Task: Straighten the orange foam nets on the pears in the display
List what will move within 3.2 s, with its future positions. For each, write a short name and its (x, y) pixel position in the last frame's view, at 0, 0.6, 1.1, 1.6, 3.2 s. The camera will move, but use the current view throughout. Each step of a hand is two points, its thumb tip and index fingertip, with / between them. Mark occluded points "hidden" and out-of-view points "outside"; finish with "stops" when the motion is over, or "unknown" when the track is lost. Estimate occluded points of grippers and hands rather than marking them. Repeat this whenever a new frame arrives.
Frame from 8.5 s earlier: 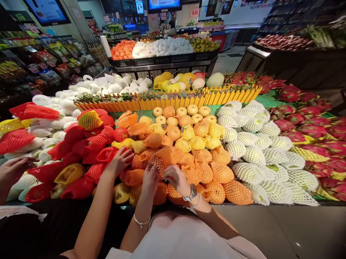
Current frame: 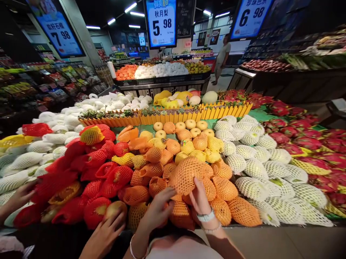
pear in orange foam net: (187, 176) (167, 168) (147, 124) (147, 127) (149, 128)
right hand: (193, 177)/(191, 170) (180, 181)/(185, 164) (237, 210)/(236, 203) (252, 208)/(253, 202) (191, 186)/(201, 196)

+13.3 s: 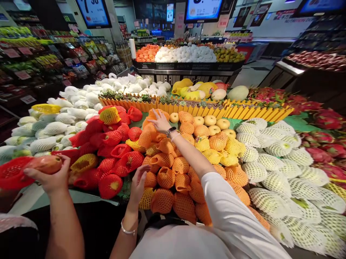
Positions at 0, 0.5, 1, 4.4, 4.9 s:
orange foam net: (155, 115) (157, 113) (173, 169) (157, 192) (144, 189)
left hand: (63, 166)/(78, 166) (48, 168)/(75, 166) (107, 171)/(108, 164) (154, 182)/(162, 184) unknown
right hand: (155, 125)/(150, 120) (167, 116)/(162, 115) (196, 174)/(190, 178) (169, 199)/(164, 181) (175, 169)/(170, 164)

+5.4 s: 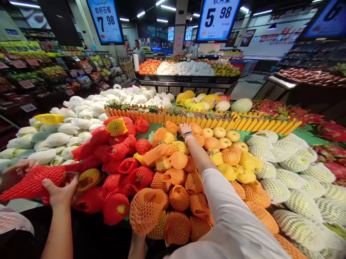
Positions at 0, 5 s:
orange foam net: (146, 209) (182, 134)
left hand: (46, 177)/(67, 179) (154, 229)/(161, 223)

